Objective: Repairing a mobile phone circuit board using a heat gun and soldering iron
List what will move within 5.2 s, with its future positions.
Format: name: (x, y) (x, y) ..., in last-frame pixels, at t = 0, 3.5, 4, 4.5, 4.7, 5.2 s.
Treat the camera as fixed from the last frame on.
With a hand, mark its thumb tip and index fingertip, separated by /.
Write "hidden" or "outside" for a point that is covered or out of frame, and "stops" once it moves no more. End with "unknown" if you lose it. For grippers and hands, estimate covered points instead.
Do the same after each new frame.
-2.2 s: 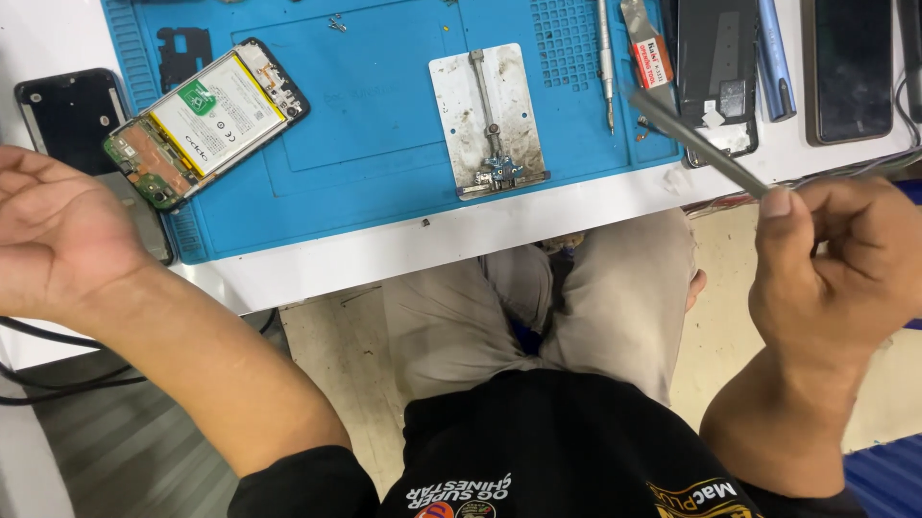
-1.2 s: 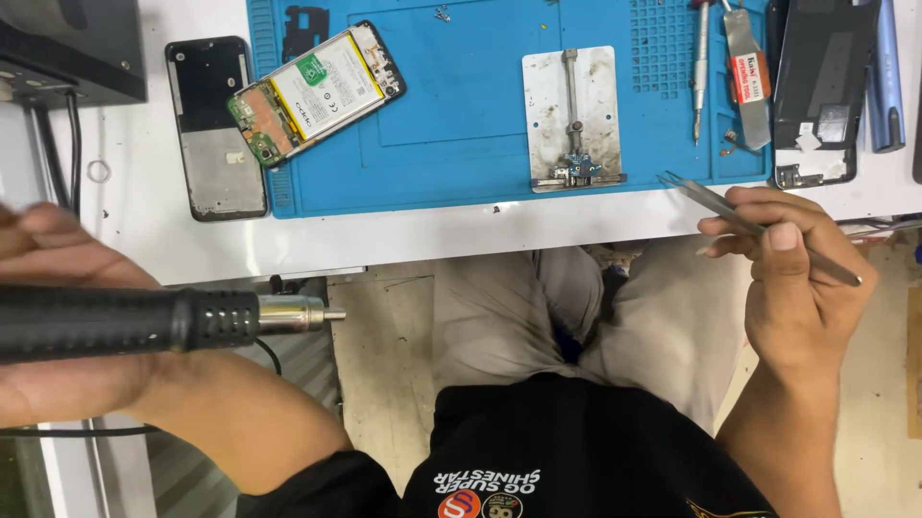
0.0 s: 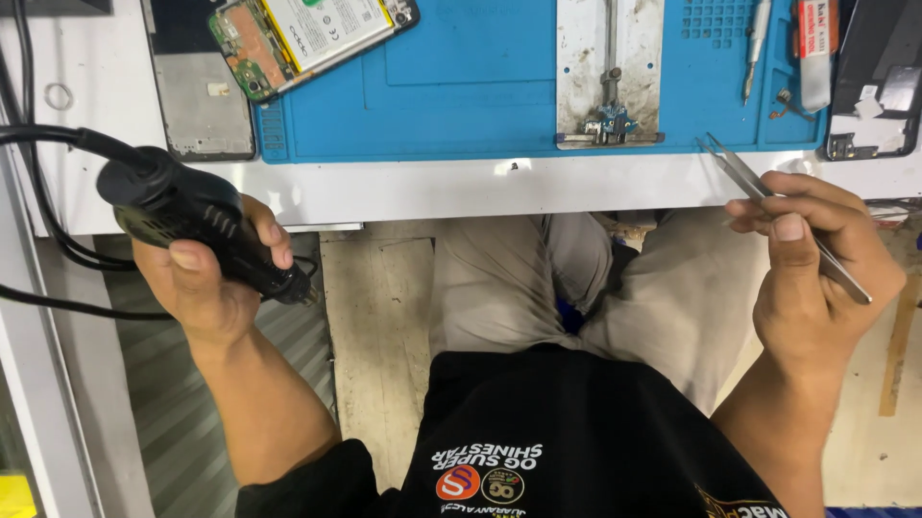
metal tweezers: (785, 219) (602, 223) (597, 217) stops
black heat gun: (202, 223) hidden outside outside outside outside
right hand: (789, 218)/(774, 205) (608, 221)/(618, 208) (604, 217)/(614, 205) (602, 216)/(616, 197) stops

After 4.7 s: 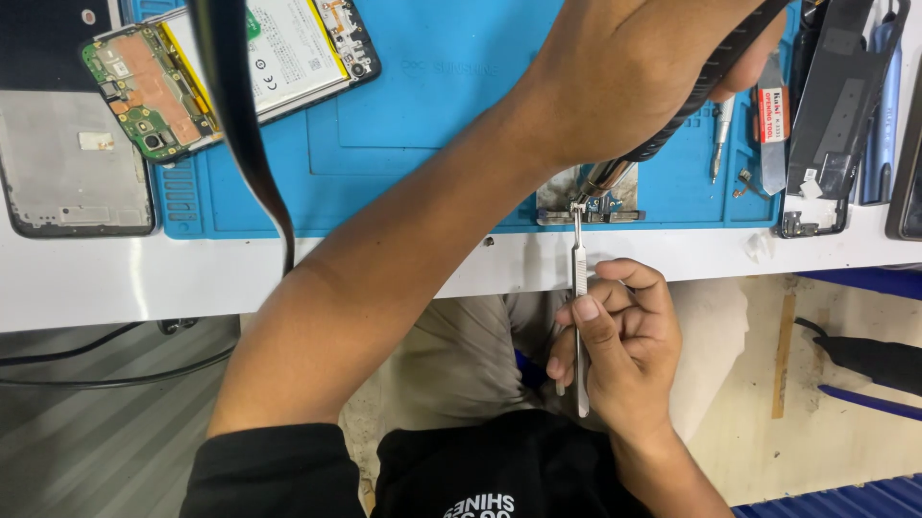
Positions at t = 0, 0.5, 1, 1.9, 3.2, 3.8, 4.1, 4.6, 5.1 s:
black heat gun: (699, 86) (705, 82) (710, 80) outside (727, 53) (716, 65) (718, 62) (733, 68) (747, 66)
left hand: outside/(724, 87) outside/(782, 39) outside/(715, 89) outside outside outside outside outside/(818, 7) outside/(827, 12)
right hand: (588, 301)/(604, 277) (585, 302)/(603, 280) (588, 301)/(601, 283) (587, 300)/(598, 302) stops

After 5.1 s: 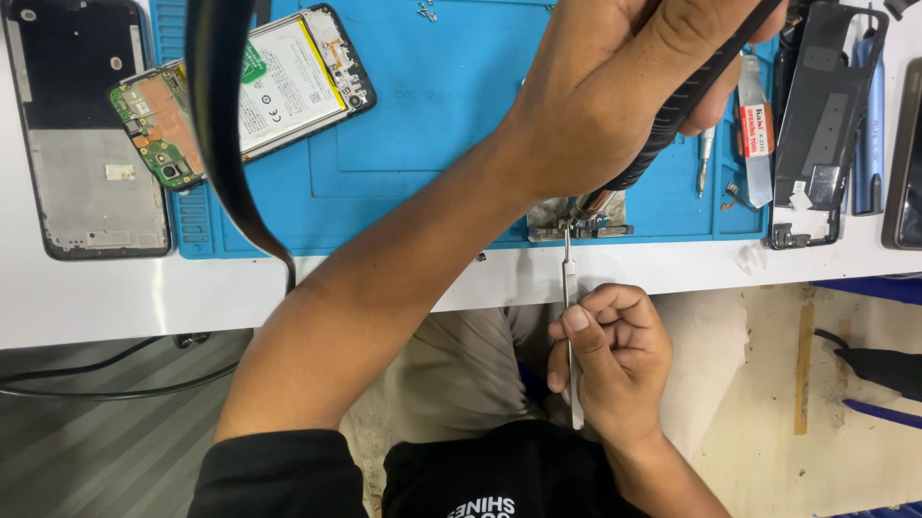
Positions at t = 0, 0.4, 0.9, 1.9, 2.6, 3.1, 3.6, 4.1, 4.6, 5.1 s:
metal tweezers: (572, 319) (573, 323) (575, 325) (575, 326) (571, 325) (569, 324) (570, 326) (569, 330) (583, 339) (686, 347)
black heat gun: (689, 98) (685, 96) (683, 94) (688, 94) (684, 103) (686, 105) (686, 103) (686, 102) (666, 72) (121, 56)
tiny metal charging port: (565, 224) (565, 224) (565, 224) (565, 224) (565, 224) (565, 224) (565, 224) (564, 228) (581, 239) (704, 253)
left hand: outside/(762, 46) outside/(754, 32) outside/(764, 28) outside/(753, 38) outside/(758, 42) outside/(764, 43) outside/(770, 37) outside/(771, 46) outside unknown
right hand: (577, 312)/(586, 315) (580, 310)/(589, 318) (582, 310)/(589, 316) (583, 310)/(591, 316) (577, 313)/(587, 317) (573, 314)/(586, 316) (575, 313)/(590, 317) (573, 317)/(591, 322) (590, 330)/(605, 333) (698, 328)/(702, 338)

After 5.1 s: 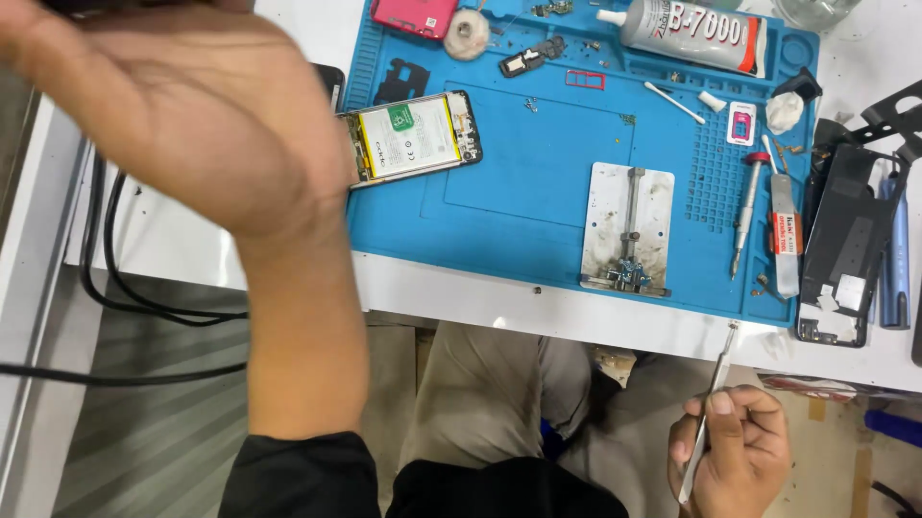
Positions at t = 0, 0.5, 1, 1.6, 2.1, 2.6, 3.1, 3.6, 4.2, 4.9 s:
metal tweezers: (710, 410) (689, 409) (690, 407) (714, 370) (724, 274) (714, 245) (728, 241) (715, 218) (712, 233) (712, 233)
black heat gun: (377, 105) (105, 55) (170, 59) (213, 147) stops
tiny metal charging port: (733, 327) (711, 319) (711, 314) (717, 282) (705, 194) (692, 168) stops
right hand: (723, 394)/(726, 405) (701, 394)/(704, 402) (700, 390)/(703, 402) (717, 354)/(722, 344) (722, 253)/(725, 244) (709, 222)/(710, 212) (726, 249)/(725, 229) (715, 238)/(733, 215) (747, 326)/(755, 333) (751, 399)/(757, 405)

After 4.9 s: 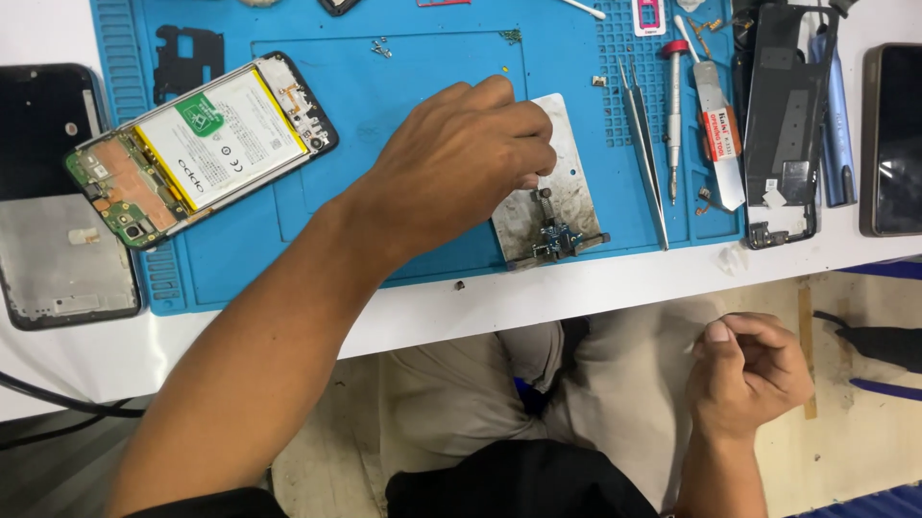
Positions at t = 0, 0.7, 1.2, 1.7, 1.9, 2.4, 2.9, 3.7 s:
metal PCB holder with small circuit board: (545, 184) (554, 177) (563, 169) (553, 174) (550, 175) (552, 175) stops
small gray stick tool: hidden hidden hidden hidden hidden hidden (492, 157) (509, 130)
left hand: (520, 160)/(514, 183) (524, 152)/(519, 178) (527, 148)/(534, 165) (523, 155)/(526, 171) (521, 160)/(525, 174) (532, 150)/(540, 158) (530, 139)/(540, 141) (547, 112)/(557, 103)
right hand: (721, 322)/(728, 326) (710, 316)/(716, 317) (704, 318)/(713, 317) (703, 319)/(711, 318) (705, 318)/(712, 317) (703, 316)/(710, 315) (700, 319)/(706, 318) (795, 354)/(802, 355)

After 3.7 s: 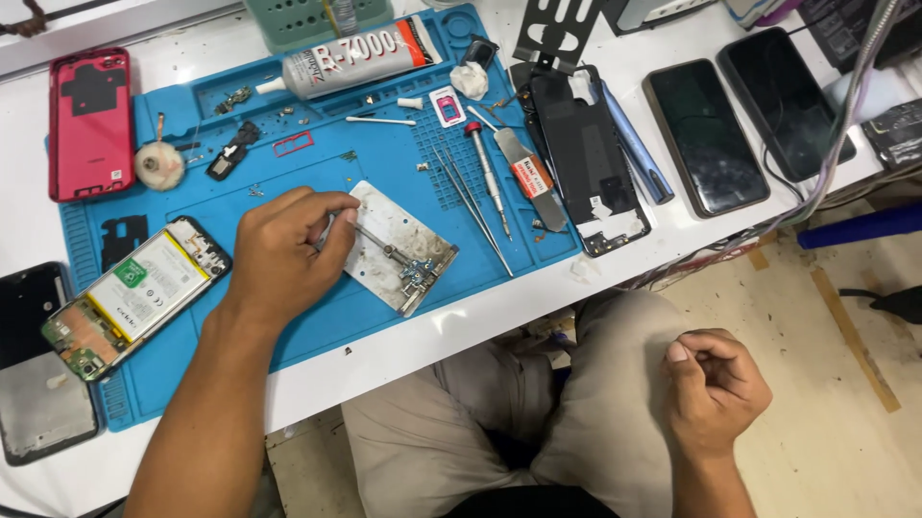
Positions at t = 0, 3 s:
small gray stick tool: (326, 230) (348, 313)
left hand: (351, 210)/(359, 202) (344, 327)/(335, 296)
right hand: (676, 343)/(683, 343) (862, 280)/(834, 218)

